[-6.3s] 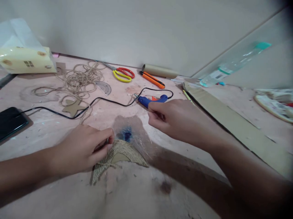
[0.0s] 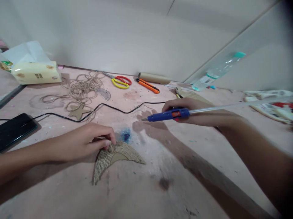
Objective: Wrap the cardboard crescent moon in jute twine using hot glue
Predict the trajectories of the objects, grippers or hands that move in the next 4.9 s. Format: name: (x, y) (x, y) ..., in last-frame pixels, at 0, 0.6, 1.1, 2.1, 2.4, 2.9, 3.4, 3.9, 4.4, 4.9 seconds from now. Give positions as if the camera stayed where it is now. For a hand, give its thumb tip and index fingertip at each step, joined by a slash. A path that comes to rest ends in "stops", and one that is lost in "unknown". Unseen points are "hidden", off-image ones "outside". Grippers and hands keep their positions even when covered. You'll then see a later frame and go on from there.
blue hot glue gun: (169, 115) (171, 127) (160, 158) (154, 165) (156, 169) (154, 165) (154, 165) (157, 167) (159, 167) (160, 165)
twine-covered cardboard crescent moon: (114, 155) (114, 155) (118, 154) (120, 152) stops
jute twine strand: (105, 143) (104, 144) (107, 151) (104, 166) stops
left hand: (110, 140)/(110, 150) (112, 150)/(106, 154) (108, 153)/(110, 154) (110, 166)/(114, 177) (108, 164)/(113, 176) stops
right hand: (172, 116)/(166, 116) (161, 132)/(161, 131) (152, 165)/(153, 164) (146, 174)/(152, 169) (141, 178)/(151, 170) (144, 174)/(152, 169) (145, 173)/(154, 169) (147, 171)/(154, 169) (149, 167)/(154, 166) (149, 165)/(156, 166)

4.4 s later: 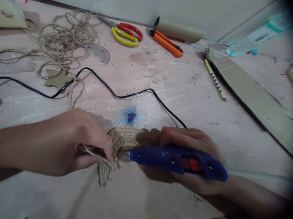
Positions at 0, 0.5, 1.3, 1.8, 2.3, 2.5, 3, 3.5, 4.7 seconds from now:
blue hot glue gun: (179, 161) (179, 157) (179, 152) (176, 147) (188, 132) (179, 124) (188, 113) stops
twine-covered cardboard crescent moon: (120, 139) (120, 139) (119, 139) (119, 138) (118, 147) (119, 154) (115, 150) (114, 144) (116, 162)
jute twine strand: (98, 156) (98, 156) (98, 156) (100, 156) (101, 176) (102, 164) (112, 154) (104, 193) (123, 152)
left hand: (101, 153)/(111, 169) (103, 153)/(110, 169) (102, 153)/(107, 170) (104, 156)/(106, 169) (109, 187)/(105, 184) (115, 176)/(105, 176) (116, 156)/(108, 156) (103, 184)/(101, 201) (120, 144)/(111, 162)
right hand: (160, 156)/(168, 157) (161, 153)/(171, 155) (160, 149)/(169, 152) (165, 149)/(164, 149) (176, 129)/(169, 116) (188, 119)/(168, 111) (205, 98)/(184, 99) (139, 156)/(130, 154) (141, 158)/(148, 173)

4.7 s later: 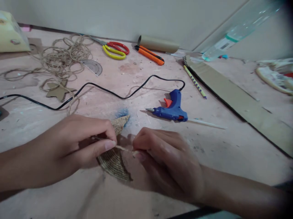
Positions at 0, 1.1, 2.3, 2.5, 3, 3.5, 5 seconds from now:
jute twine strand: (117, 147) (112, 140) (109, 141) stops
left hand: (114, 140)/(107, 156) (110, 133)/(110, 142) (110, 137)/(107, 145) (109, 138)/(106, 147) (110, 139)/(108, 146) (109, 139)/(106, 146) (107, 138)/(106, 146)
right hand: (133, 150)/(139, 161) (121, 149)/(123, 156) (114, 177)/(119, 157) (114, 174)/(119, 159) (114, 173)/(120, 162) (115, 170)/(119, 162) (115, 172)/(121, 160)

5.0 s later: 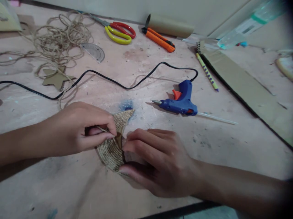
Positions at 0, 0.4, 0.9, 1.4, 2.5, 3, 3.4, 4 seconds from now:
jute twine strand: (110, 134) (109, 133) (109, 133) (109, 133) (109, 132) (109, 134) (118, 135) (115, 135)
right hand: (118, 167)/(125, 154) (118, 168)/(122, 153) (118, 168)/(120, 152) (118, 168)/(120, 151) (116, 169)/(116, 148) (123, 163)/(116, 146) (124, 160)/(115, 143) (122, 164)/(115, 148)

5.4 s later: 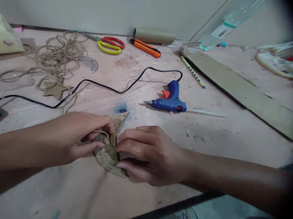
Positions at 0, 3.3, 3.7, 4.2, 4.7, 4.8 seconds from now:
blue hot glue gun: (170, 102) (170, 102) (170, 102) (168, 104) (182, 96) (190, 97)
twine-covered cardboard crescent moon: (108, 150) (104, 153) (104, 145) stops
jute twine strand: (100, 132) (105, 141) (105, 127) (106, 140) (104, 138) (105, 136)
left hand: (100, 140)/(106, 141) (106, 149)/(101, 148) (108, 144)/(105, 142) (102, 146)/(104, 149) (105, 148)/(106, 147) (104, 146)/(106, 145)
right hand: (117, 164)/(117, 155) (159, 103)/(171, 108) (178, 87)/(162, 89) (174, 99)/(155, 97) (189, 97)/(176, 98) (188, 104)/(181, 102)

